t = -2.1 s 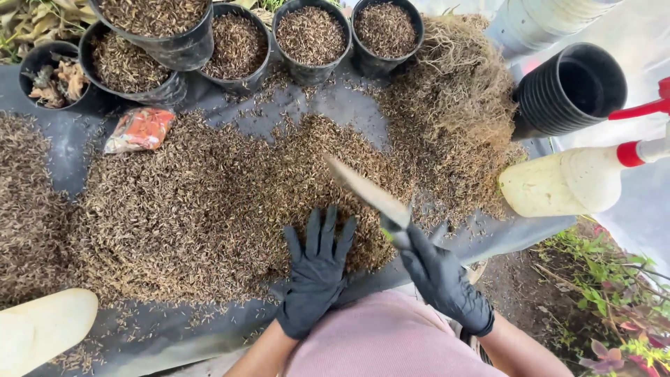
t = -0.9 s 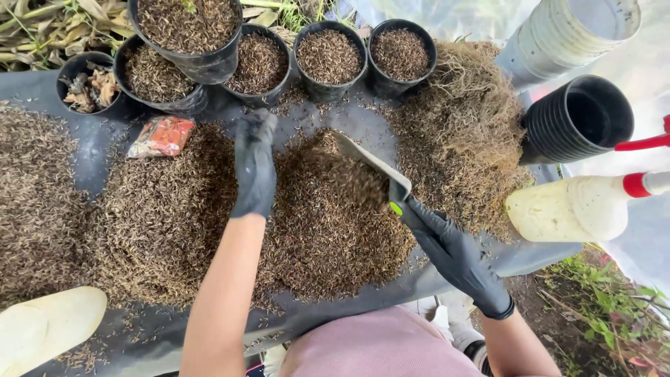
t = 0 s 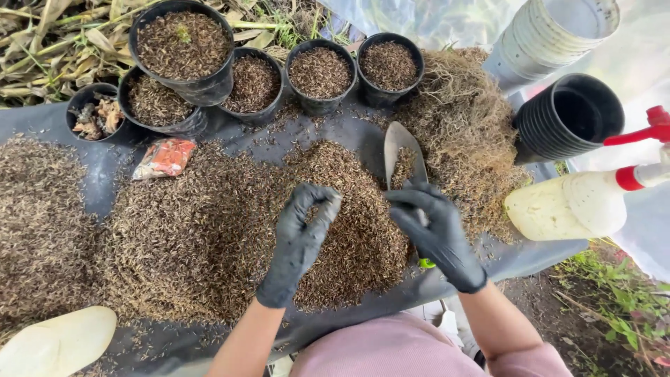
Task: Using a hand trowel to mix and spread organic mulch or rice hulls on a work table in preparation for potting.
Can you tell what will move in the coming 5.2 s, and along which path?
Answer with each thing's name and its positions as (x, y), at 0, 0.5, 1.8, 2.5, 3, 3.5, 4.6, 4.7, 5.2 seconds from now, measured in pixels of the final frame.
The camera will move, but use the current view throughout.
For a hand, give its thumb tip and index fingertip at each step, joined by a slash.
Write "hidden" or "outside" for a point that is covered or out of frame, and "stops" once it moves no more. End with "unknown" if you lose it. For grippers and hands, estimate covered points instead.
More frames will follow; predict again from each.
hand trowel with black and green handle: (408, 180) (408, 180) (403, 163) (448, 184) (393, 202) (446, 219) (375, 220) (384, 213) (355, 163)
left hand: (335, 202)/(337, 196) (339, 221)/(334, 216) (368, 282)/(314, 218) (358, 283)/(313, 223) (266, 185)/(282, 169) (309, 236)/(284, 198) (342, 249)/(293, 213) stops
right hand: (385, 208)/(383, 191) (426, 137)/(424, 137) (423, 180)/(421, 164) (465, 217)/(464, 195) (403, 234)/(401, 208) (463, 254)/(460, 233) (397, 256)/(395, 228) (403, 252)/(400, 225) (378, 185)/(378, 172)

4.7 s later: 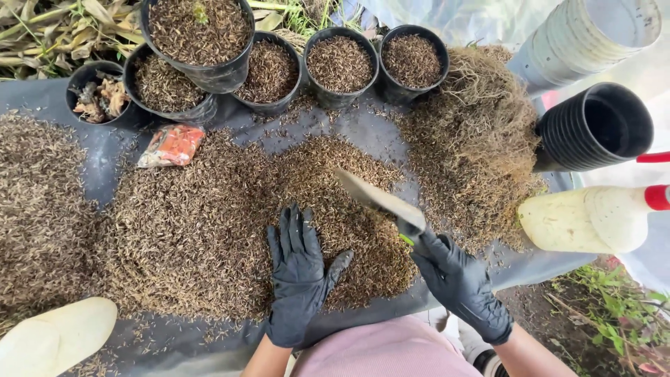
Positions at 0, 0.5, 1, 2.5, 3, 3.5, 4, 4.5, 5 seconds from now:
hand trowel with black and green handle: (400, 216) (374, 161) (364, 152) (426, 178) (397, 206) (434, 229) (422, 209) (386, 182) (350, 166)
pile of brown rice hull mix: (340, 220) (347, 223) (342, 223) (342, 226) (340, 228) (344, 220) (344, 222) (329, 218) (324, 219)
left hand: (352, 251)/(305, 208) (351, 250)/(301, 208) (345, 251)/(300, 210) (304, 211)/(290, 181) (273, 165)/(297, 160) (349, 261)/(309, 200) (368, 279)/(313, 213) (385, 271)/(416, 254) (385, 258)/(408, 236)
right hand: (416, 255)/(414, 229) (394, 185)/(394, 172) (394, 169)/(371, 149) (465, 217)/(438, 195) (411, 244)/(401, 212) (450, 257)/(428, 244) (438, 258)/(442, 226) (407, 221)/(391, 188) (371, 191)/(366, 170)

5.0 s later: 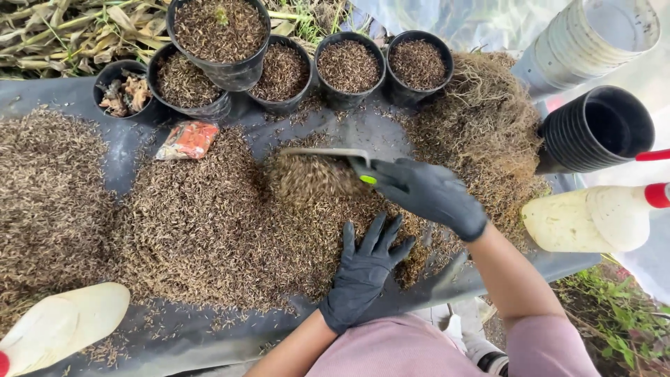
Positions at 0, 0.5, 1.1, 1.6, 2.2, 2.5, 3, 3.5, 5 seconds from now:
hand trowel with black and green handle: (356, 163) (425, 215) (436, 214) (413, 242) (433, 203) (398, 209) (387, 167) (450, 201) (386, 232)
pile of brown rice hull mix: (330, 215) (346, 220) (345, 217) (332, 203) (343, 215) (340, 214) (340, 222) (340, 231) (339, 218)
left hand: (389, 255)/(412, 233) (325, 189)/(309, 161) (330, 229)/(330, 195) (390, 263)/(408, 236) (309, 171)/(300, 148) (295, 149)/(308, 132) (307, 121)/(293, 113) (292, 188)/(295, 169) (338, 227)/(317, 192)
right hand: (376, 187)/(372, 167) (424, 239)/(425, 227) (443, 259)/(448, 220) (413, 280)/(408, 257) (423, 241)/(425, 220) (403, 247)/(405, 216) (403, 193)/(391, 183) (444, 241)/(445, 206) (415, 259)/(412, 241)

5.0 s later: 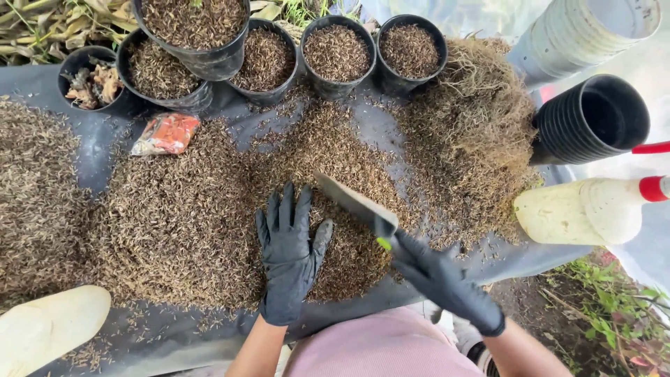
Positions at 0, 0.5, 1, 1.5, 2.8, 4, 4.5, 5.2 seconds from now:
hand trowel with black and green handle: (379, 223) (359, 159) (330, 143) (371, 144) (392, 211) (355, 169) (390, 207) (439, 195)
pile of brown rice hull mix: (330, 209) (339, 218) (331, 218) (336, 216) (332, 216) (337, 223) (331, 215) (336, 217)
left hand: (329, 220)/(307, 184) (333, 223)/(310, 185) (334, 226)/(281, 200) (333, 227)/(280, 200) (334, 226)/(298, 188) (336, 237)/(278, 195) (330, 223)/(272, 193) (308, 216)/(268, 174)
right hand: (409, 250)/(405, 232) (387, 167)/(401, 161) (361, 144)/(336, 134) (406, 155)/(383, 137) (415, 238)/(389, 223) (377, 203)/(369, 175) (404, 239)/(394, 234) (447, 237)/(456, 234)

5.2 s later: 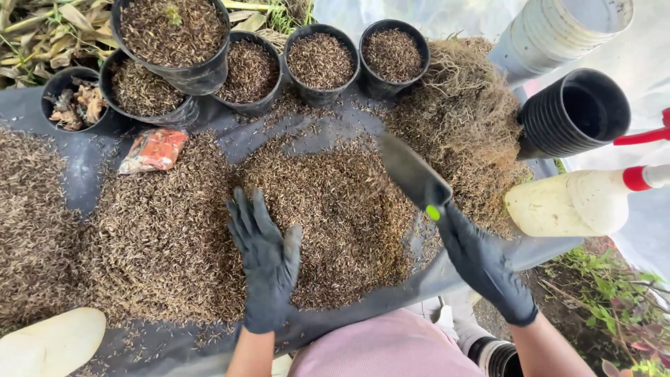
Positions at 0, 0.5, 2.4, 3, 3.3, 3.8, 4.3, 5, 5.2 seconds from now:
hand trowel with black and green handle: (428, 196) (383, 203) (401, 188) (360, 189) (374, 218) (410, 179) stops
left hand: (297, 227)/(254, 187) (273, 163)/(294, 150) (335, 241)/(270, 204) (336, 244)/(267, 208) (336, 243)/(270, 201) (305, 230)/(283, 188) (330, 236)/(293, 193) stops
right hand: (439, 238)/(447, 234) (385, 238)/(383, 209) (430, 223)/(429, 207) (387, 221)/(374, 194) (397, 255)/(392, 226) (413, 219)/(418, 194) (375, 221)/(373, 210) (422, 192)/(423, 189) (477, 111)/(481, 109)

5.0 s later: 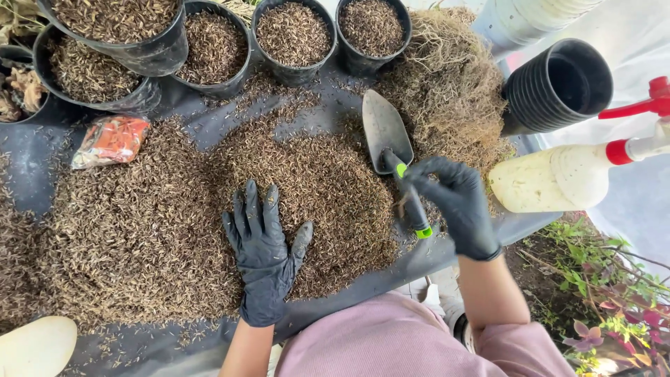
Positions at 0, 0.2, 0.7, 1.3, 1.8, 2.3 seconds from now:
hand trowel with black and green handle: (395, 161) (395, 161) (395, 161) (402, 163) (427, 182) (374, 195)
left hand: (312, 225)/(275, 184) (312, 224)/(274, 183) (309, 221)/(273, 186) (309, 223)/(271, 185) (296, 222)/(245, 188) (269, 217)/(238, 194)
right hand: (408, 176)/(408, 173) (462, 88)/(467, 85) (451, 160)/(459, 150) (413, 204)/(418, 176) (426, 219)/(436, 201) (374, 244)/(375, 205)

